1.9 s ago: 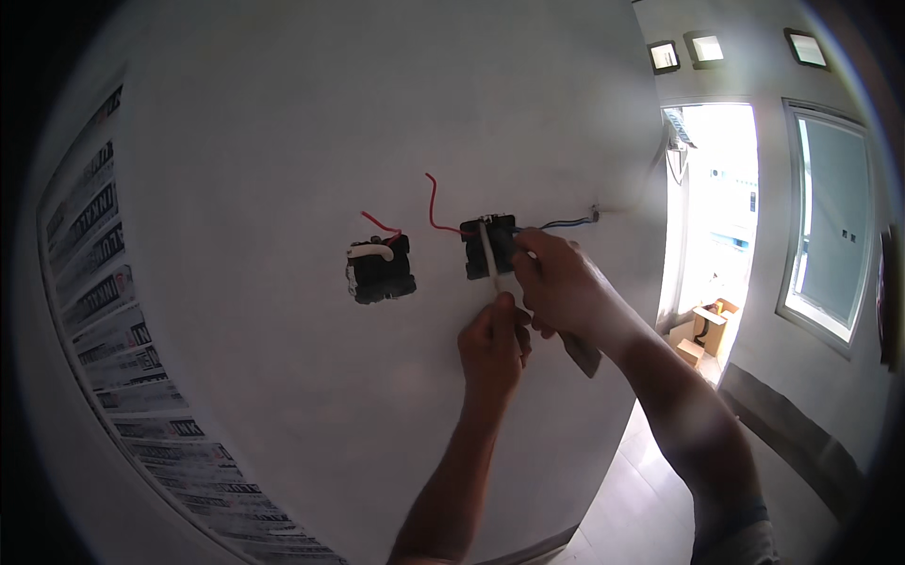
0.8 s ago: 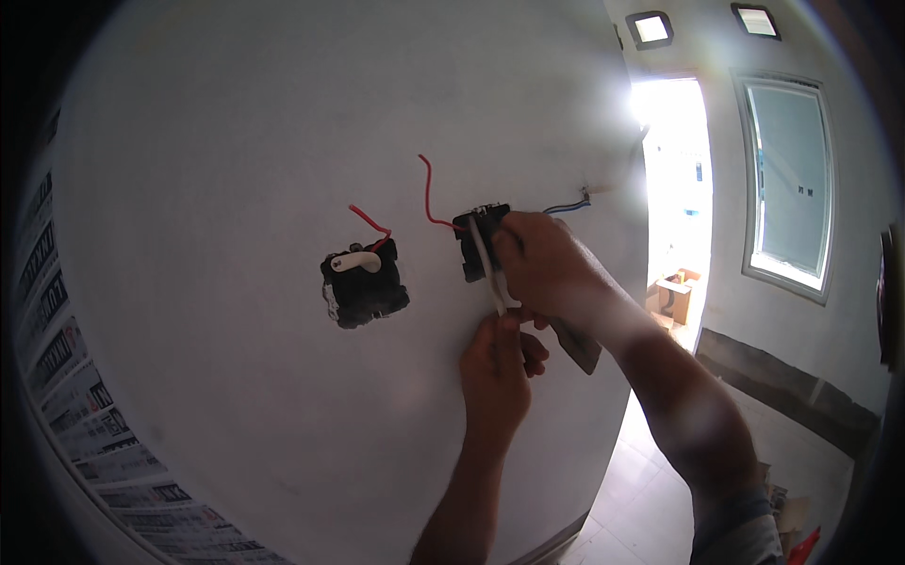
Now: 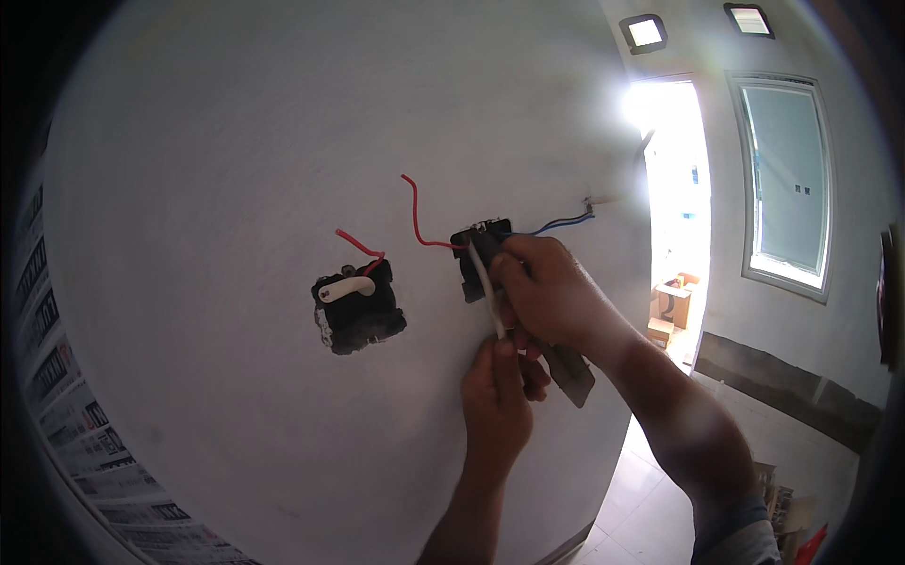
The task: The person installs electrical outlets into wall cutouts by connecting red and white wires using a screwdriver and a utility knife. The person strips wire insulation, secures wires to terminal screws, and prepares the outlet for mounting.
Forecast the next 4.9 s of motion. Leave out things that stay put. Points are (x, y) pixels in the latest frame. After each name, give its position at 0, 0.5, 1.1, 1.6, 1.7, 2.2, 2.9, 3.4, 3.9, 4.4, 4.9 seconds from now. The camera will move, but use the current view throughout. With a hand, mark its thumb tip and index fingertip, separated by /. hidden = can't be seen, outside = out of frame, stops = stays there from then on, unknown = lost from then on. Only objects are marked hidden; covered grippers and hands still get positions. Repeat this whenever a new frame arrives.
utility knife: (534, 316) (541, 312) (547, 314) (552, 324) (552, 328) (553, 351) (546, 377) (546, 394) (537, 395) (536, 403) (539, 415)
left hand: (504, 339)/(535, 349) (510, 340)/(539, 341) (513, 340)/(540, 339) (514, 355)/(541, 350) (517, 356)/(542, 345) (520, 355)/(547, 359) (502, 407)/(508, 398) (447, 397)/(439, 378) (472, 324)/(494, 297) (470, 326)/(486, 308) (473, 326)/(490, 309)
right hand: (500, 259)/(500, 279) (501, 257)/(508, 285) (505, 265)/(516, 291) (513, 279)/(525, 306) (516, 282)/(526, 308) (519, 300)/(527, 323) (522, 337)/(534, 351) (523, 363)/(537, 369) (517, 382)/(525, 378) (516, 394)/(526, 389) (512, 406)/(525, 403)

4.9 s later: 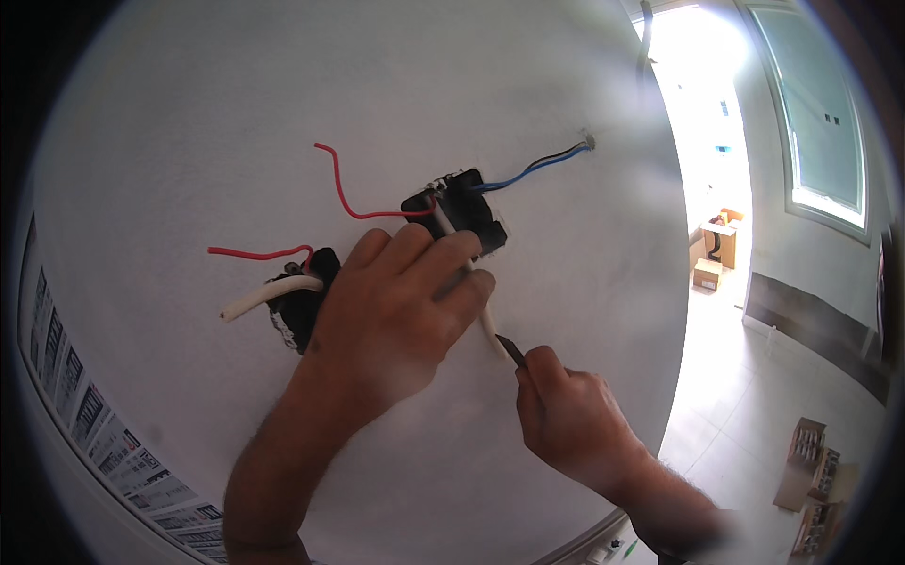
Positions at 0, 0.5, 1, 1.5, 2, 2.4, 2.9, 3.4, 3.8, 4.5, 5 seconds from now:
utility knife: (554, 400) (572, 431) (563, 382) (564, 383) (565, 391) (571, 394) (572, 393) (570, 393) (571, 386) (570, 388) (546, 359)
white sheathed cable: (475, 280) (474, 282) (474, 274) (473, 272) (469, 272) (474, 272) (471, 272) (465, 276) (457, 279) (450, 292) (444, 287)
left hand: (460, 304)/(474, 283) (460, 312)/(479, 290) (477, 337)/(496, 312) (479, 342)/(497, 314) (474, 340)/(494, 314) (482, 336)/(491, 312) (479, 335)/(491, 313) (478, 334)/(491, 314) (473, 340)/(485, 319) (467, 352)/(483, 330) (471, 342)/(457, 338)
right hand: (522, 390)/(538, 386) (539, 415)/(543, 399) (528, 371)/(527, 347) (530, 373)/(531, 353) (539, 378)/(540, 369) (536, 383)/(543, 373) (538, 383)/(545, 377) (538, 386)/(545, 376) (538, 383)/(545, 373) (540, 392)/(546, 387) (502, 357)/(500, 361)

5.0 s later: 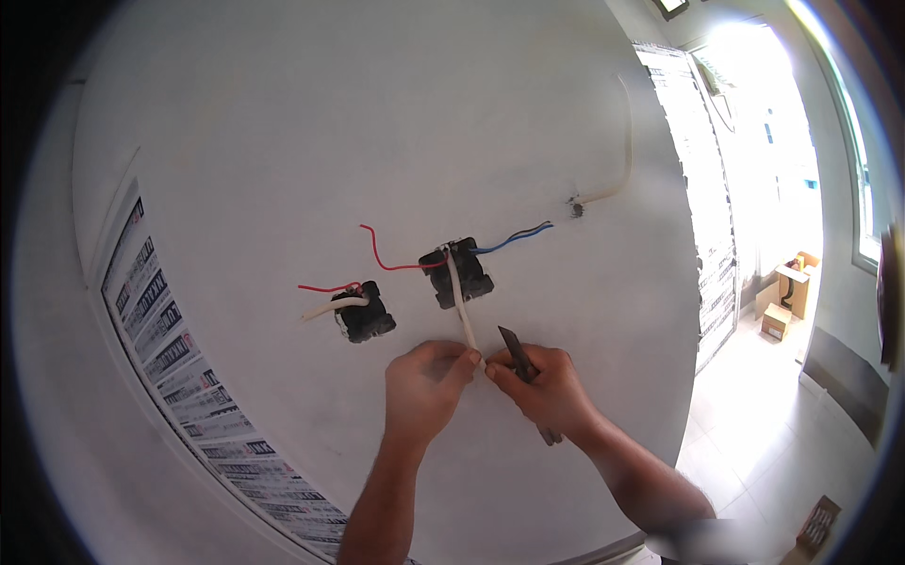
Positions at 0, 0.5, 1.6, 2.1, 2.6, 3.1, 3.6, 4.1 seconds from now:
utility knife: (529, 379) (527, 376) (526, 373) (524, 358) (520, 346) (527, 345) (533, 356) (513, 307)
white sheathed cable: (464, 311) (467, 316) (471, 312) (471, 306) (465, 295) (455, 266) (464, 260) (451, 242)
left hand: (471, 354)/(465, 350) (474, 355)/(480, 360) (481, 362)/(481, 351) (474, 345)/(476, 325) (459, 327)/(477, 305) (407, 200)/(419, 205) (429, 189)/(431, 194) (436, 196)/(420, 219)
right hand: (491, 369)/(495, 372) (492, 366)/(498, 377) (486, 366)/(504, 372) (496, 335)/(490, 342) (480, 315)/(474, 325) (498, 340)/(505, 333) (517, 357)/(516, 349) (493, 312)/(475, 265)

